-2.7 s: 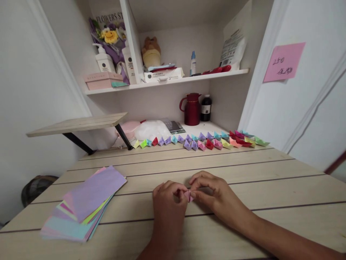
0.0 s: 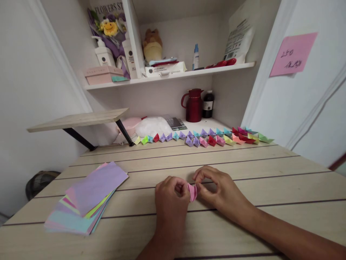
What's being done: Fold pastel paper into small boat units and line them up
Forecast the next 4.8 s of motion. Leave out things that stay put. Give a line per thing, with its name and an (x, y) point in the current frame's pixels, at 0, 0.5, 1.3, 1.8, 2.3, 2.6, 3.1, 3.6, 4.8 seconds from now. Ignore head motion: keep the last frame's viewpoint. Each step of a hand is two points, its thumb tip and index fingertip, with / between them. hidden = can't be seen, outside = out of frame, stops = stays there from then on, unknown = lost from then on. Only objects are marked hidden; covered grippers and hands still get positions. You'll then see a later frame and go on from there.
pink paper boat: (192, 191) (194, 193) (190, 192) (192, 192) (190, 196) (191, 197) (193, 198) (193, 200) (191, 191)
left hand: (183, 187)/(188, 190) (185, 189)/(191, 192) (182, 200)/(188, 195) (184, 198)/(191, 184) (183, 201)/(188, 196) (187, 201)/(187, 196) (190, 205)/(192, 200) (189, 207)/(190, 201) (190, 195)/(190, 201)
right hand: (200, 187)/(199, 189) (196, 195)/(200, 194) (200, 193)/(195, 195) (199, 189)/(194, 193) (196, 194)/(196, 197) (195, 195)/(195, 196) (196, 197)/(193, 196) (196, 197)/(199, 201) (196, 194)/(200, 192)

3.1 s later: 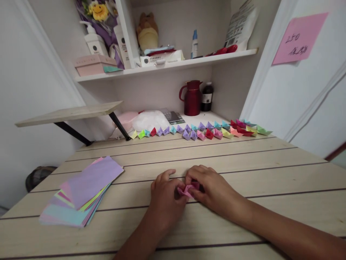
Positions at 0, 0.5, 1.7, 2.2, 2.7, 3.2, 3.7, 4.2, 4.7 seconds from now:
pink paper boat: (188, 191) (188, 193) (186, 184) (187, 184) (185, 183) (185, 178) stops
left hand: (184, 197)/(187, 193) (184, 199)/(185, 193) (185, 188)/(184, 193) (187, 187)/(187, 194) (182, 185)/(180, 175) (183, 178)/(177, 174) (175, 173)/(176, 168) (174, 186)/(179, 169) (177, 187)/(181, 174)
right hand: (191, 189)/(188, 189) (191, 189)/(193, 193) (190, 187)/(195, 185) (189, 184)/(193, 184) (189, 180)/(191, 180) (187, 181)/(191, 180) (192, 166)/(193, 184) (193, 175)/(188, 174) (195, 174)/(188, 168)

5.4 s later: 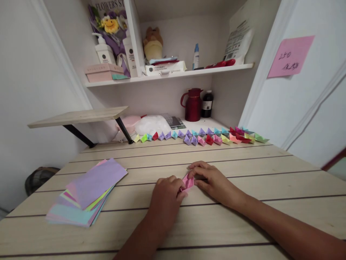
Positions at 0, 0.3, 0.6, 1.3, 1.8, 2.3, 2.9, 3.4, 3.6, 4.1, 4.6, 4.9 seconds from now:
pink paper boat: (188, 183) (190, 183) (188, 186) (190, 190) (191, 189) (188, 184) stops
left hand: (184, 193)/(186, 193) (187, 187)/(188, 196) (185, 194)/(186, 195) (185, 194)/(188, 196) (188, 193)/(188, 195) (187, 193)/(184, 192) (180, 196)/(184, 192) (184, 196)/(187, 197) (185, 195)/(187, 197) (182, 202)/(183, 190) (182, 202)/(184, 191) (185, 204)/(188, 192)
right hand: (197, 181)/(190, 181) (196, 180)/(189, 183) (198, 183)/(186, 180) (194, 185)/(189, 187) (194, 185)/(191, 189) (199, 174)/(194, 165) (202, 183)/(192, 180) (194, 184)/(195, 187) (193, 183)/(196, 187) (197, 180)/(189, 167) (200, 175)/(193, 167) (199, 172)/(193, 164)

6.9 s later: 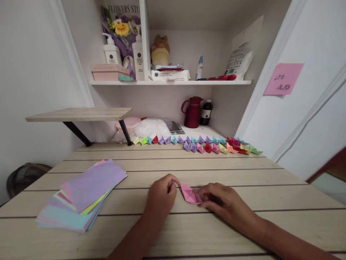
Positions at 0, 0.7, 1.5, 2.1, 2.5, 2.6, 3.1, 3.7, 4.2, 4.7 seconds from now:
pink paper boat: (190, 194) (180, 161) (181, 148) stops
left hand: (173, 184)/(179, 185) (172, 185)/(179, 186) (174, 189)/(183, 188) (176, 191)/(184, 190) (175, 191)/(183, 190) (174, 191)/(183, 190) (174, 189)/(181, 190) (165, 166)/(170, 160) (168, 157)/(173, 148) (170, 158)/(174, 147)
right hand: (202, 201)/(198, 199) (187, 163)/(185, 166) (185, 148)/(183, 149) (185, 149)/(183, 149) (187, 146)/(185, 144) (191, 143)/(189, 142) (189, 152)/(185, 149) (181, 165)/(177, 164) (179, 164)/(174, 163) (178, 164)/(174, 163)

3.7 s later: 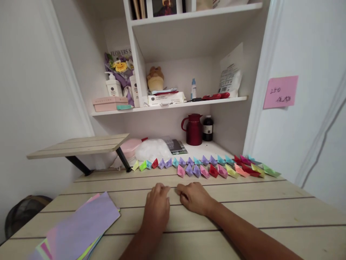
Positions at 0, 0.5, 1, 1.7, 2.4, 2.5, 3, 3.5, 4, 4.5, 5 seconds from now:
lavender paper sheet: (85, 226) (85, 226) (85, 226) (85, 226) (85, 226) (85, 226) (90, 224) (95, 222) (95, 222) (91, 222) (85, 218)
left hand: (165, 200)/(171, 191) (170, 186)/(175, 173) (172, 186)/(176, 172) (171, 228)/(178, 211) (78, 239)/(95, 219) (81, 236)/(93, 218) unknown
right hand: (184, 197)/(180, 196) (182, 197)/(176, 195) (180, 195)/(176, 194) (182, 205)/(175, 201) outside/(188, 257) outside/(188, 257) outside/(190, 256) outside/(189, 255) outside/(190, 255) outside/(189, 256) outside/(189, 255)

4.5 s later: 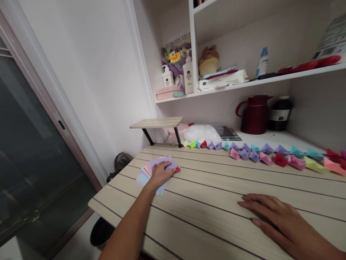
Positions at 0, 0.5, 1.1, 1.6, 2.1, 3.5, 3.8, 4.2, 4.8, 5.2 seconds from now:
lavender paper sheet: (164, 166) (161, 163) (161, 163) (163, 163) (220, 171) (237, 186) (235, 185) (259, 198) (260, 204) (267, 222)
left hand: (175, 170)/(173, 164) (171, 163)/(170, 165) (173, 169)/(172, 165) (169, 160)/(167, 162) (205, 155)/(207, 157) (232, 175)/(232, 173) (235, 176)/(239, 175) (257, 194)/(255, 185) (258, 196)/(253, 198) (256, 207)/(252, 210)
right hand: (253, 223)/(240, 206) (253, 222)/(239, 205) (252, 222)/(239, 205) (252, 221)/(239, 205) (273, 196)/(271, 167) (268, 189)/(271, 169) (263, 195)/(254, 178) (266, 193)/(262, 190) (267, 197)/(259, 188) (271, 197)/(280, 202)

